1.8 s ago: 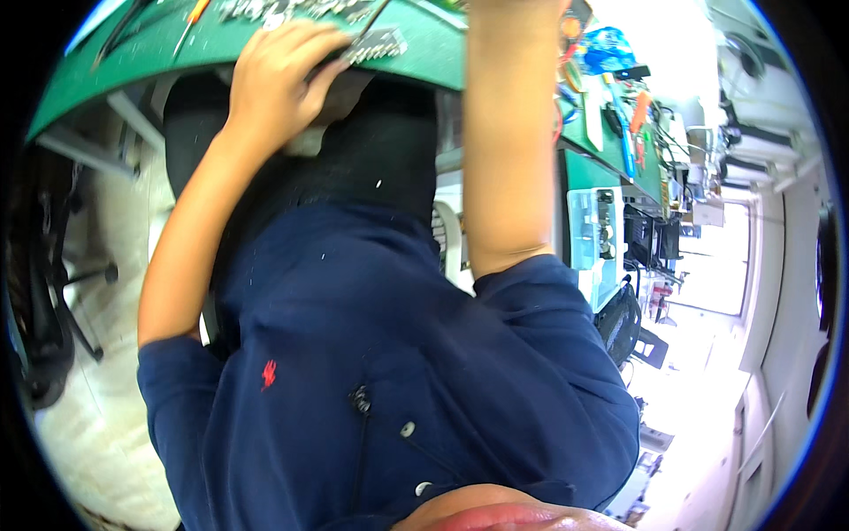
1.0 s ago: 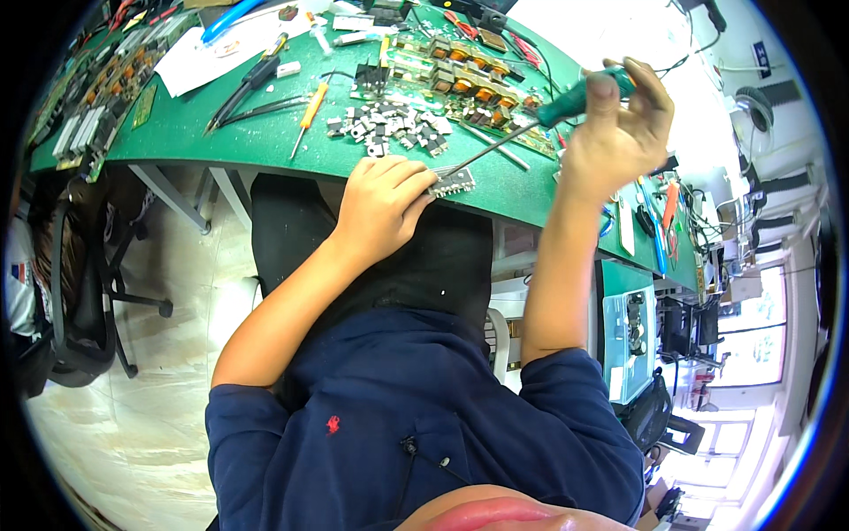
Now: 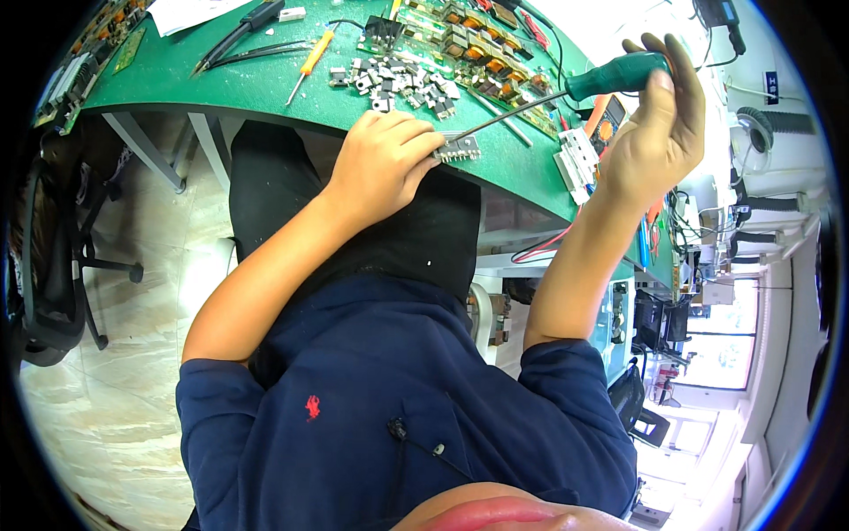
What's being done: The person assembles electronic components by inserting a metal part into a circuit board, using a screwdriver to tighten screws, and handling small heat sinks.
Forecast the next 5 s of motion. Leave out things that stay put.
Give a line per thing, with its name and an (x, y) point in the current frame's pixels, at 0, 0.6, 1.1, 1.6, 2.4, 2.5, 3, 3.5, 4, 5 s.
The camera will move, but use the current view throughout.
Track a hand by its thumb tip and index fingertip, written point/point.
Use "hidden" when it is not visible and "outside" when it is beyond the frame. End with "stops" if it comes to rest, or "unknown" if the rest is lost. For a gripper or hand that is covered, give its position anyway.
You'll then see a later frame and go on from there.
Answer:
green-handled screwdriver: (573, 89) (576, 92) (577, 90) (579, 91) (581, 97) (581, 97) (578, 89) (592, 91) (588, 115) (573, 69)
right hand: (659, 59)/(660, 37) (644, 45)/(666, 45) (679, 68)/(665, 40) (656, 64)/(666, 50) (681, 78)/(686, 55) (687, 81)/(682, 50) (649, 55)/(668, 34) (553, 63)/(585, 44) (480, 105)/(499, 81) (505, 94)/(502, 84)

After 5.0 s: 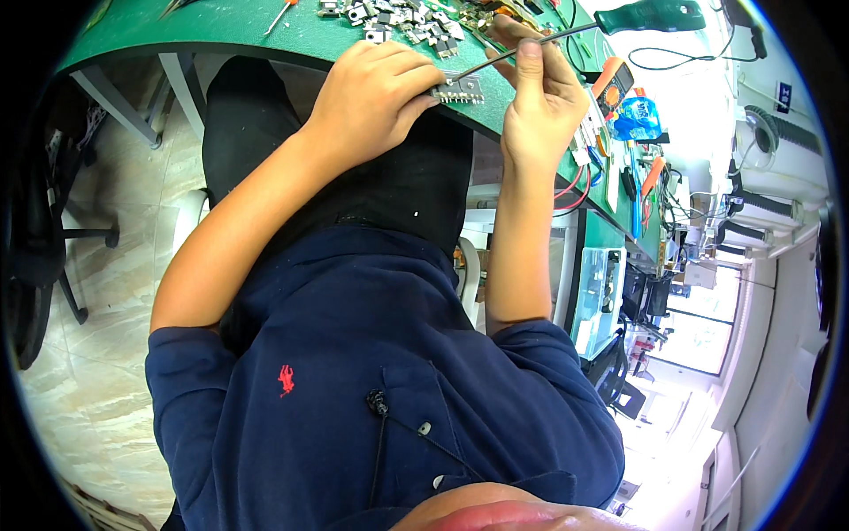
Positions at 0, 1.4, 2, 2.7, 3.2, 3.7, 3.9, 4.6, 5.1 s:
green-handled screwdriver: (598, 23) (608, 40) (610, 43) (614, 50) (607, 38) (608, 36) (602, 30) (619, 59) (638, 84)
right hand: (519, 36)/(515, 27) (541, 40)/(548, 25) (544, 39)/(561, 24) (572, 41)/(570, 27) (564, 38)/(587, 22) (560, 35)/(563, 22) (545, 34)/(583, 34) (571, 34)/(577, 18) (608, 45)/(568, 43)

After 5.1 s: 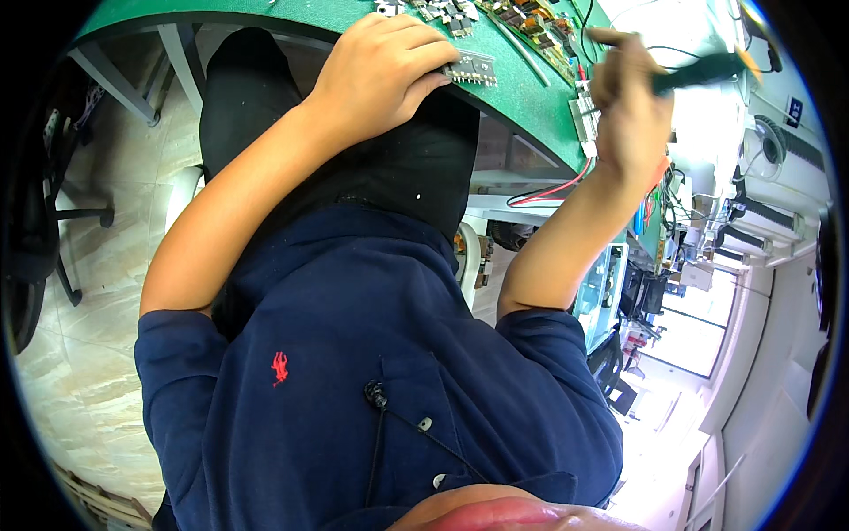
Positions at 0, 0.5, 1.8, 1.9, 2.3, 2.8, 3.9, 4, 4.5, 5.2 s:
green-handled screwdriver: (659, 82) (492, 50) (697, 65) (675, 70) (648, 59) (642, 65) (637, 68) (623, 61) (619, 53) (644, 60)
right hand: (631, 39)/(589, 33) (467, 59)/(487, 76) (695, 37)/(650, 23) (678, 38)/(633, 30) (650, 31)/(607, 30) (644, 29)/(592, 20) (764, 108)/(715, 72) (753, 94)/(693, 58) (745, 75)/(688, 44) (755, 121)/(688, 22)

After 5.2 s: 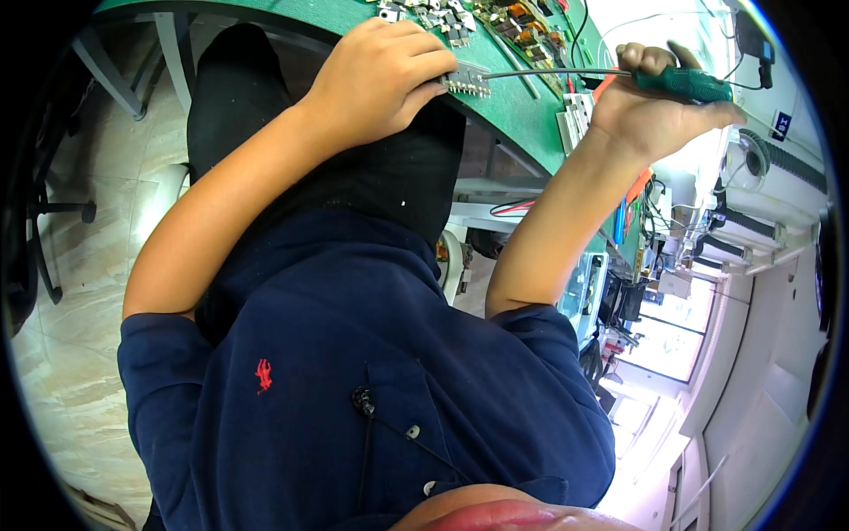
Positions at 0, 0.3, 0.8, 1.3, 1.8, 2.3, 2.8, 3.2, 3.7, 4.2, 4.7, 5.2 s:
green-handled screwdriver: (634, 76) (634, 80) (634, 77) (632, 55) (632, 61) (635, 82) (635, 76) (635, 76) (634, 72) (630, 54) (635, 69) (636, 95)
right hand: (740, 137)/(682, 41) (729, 105)/(726, 73) (736, 95)/(744, 72) (730, 65)/(713, 48) (730, 76)/(712, 54) (721, 94)/(727, 88) (719, 89)/(721, 70) (725, 91)/(721, 73) (713, 94)/(723, 77) (571, 43)/(556, 40) (572, 59)/(592, 48) (591, 55)/(568, 42)

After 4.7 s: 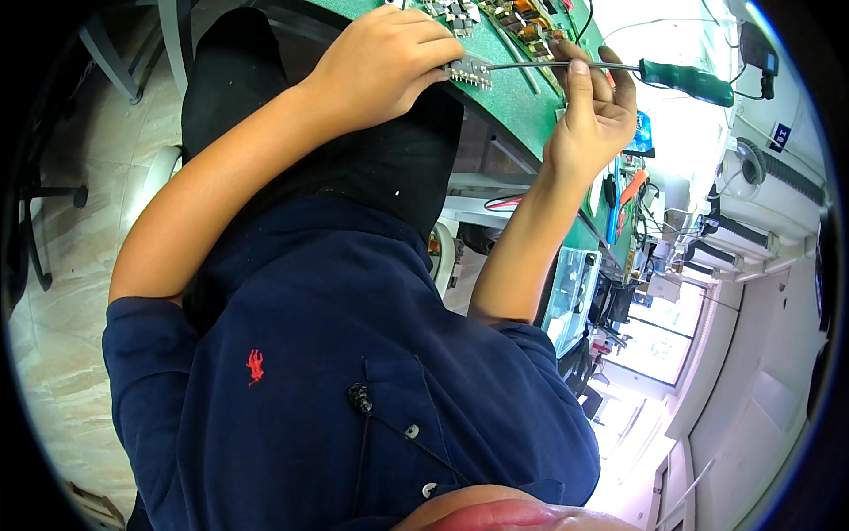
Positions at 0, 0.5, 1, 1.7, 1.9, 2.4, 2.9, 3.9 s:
green-handled screwdriver: (639, 69) (640, 94) (639, 78) (641, 86) (642, 76) (641, 93) (641, 86) (642, 66)
right hand: (578, 55)/(597, 46) (597, 52)/(574, 39) (578, 43)/(607, 46) (581, 46)/(594, 45) (590, 49)/(614, 47) (616, 58)/(598, 42) (588, 50)/(618, 62) (607, 57)/(618, 48)

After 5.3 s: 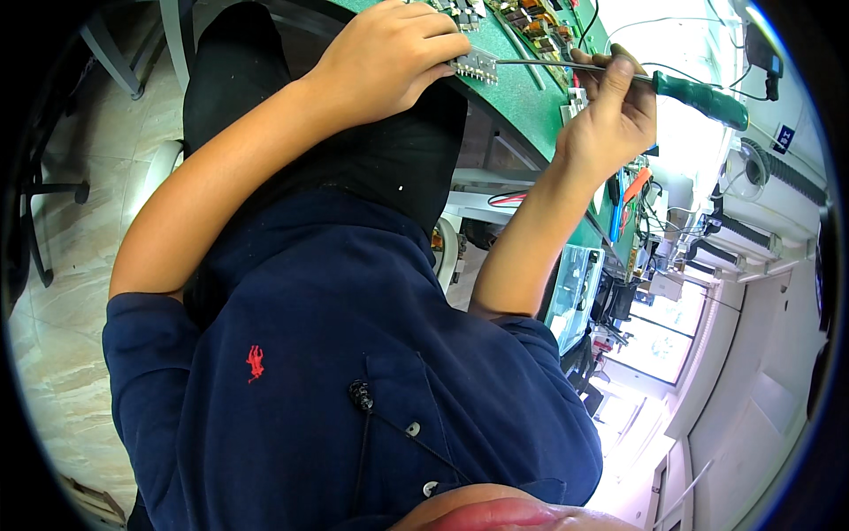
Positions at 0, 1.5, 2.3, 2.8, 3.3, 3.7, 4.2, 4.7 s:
green-handled screwdriver: (653, 81) outside (569, 14) hidden hidden hidden hidden hidden
metal heat sink strip with transistors: (475, 65) (472, 62) (475, 64) hidden hidden hidden (456, 65) (454, 60)
left hand: (447, 69)/(456, 51) (435, 76)/(452, 55) (439, 71)/(454, 53) (443, 59)/(453, 47) (440, 56)/(454, 39) (432, 58)/(446, 37) (433, 66)/(441, 53) (432, 68)/(439, 56)
right hand: (626, 60)/(613, 47) outside (561, 26)/(556, 33) (538, 80)/(539, 74) unknown

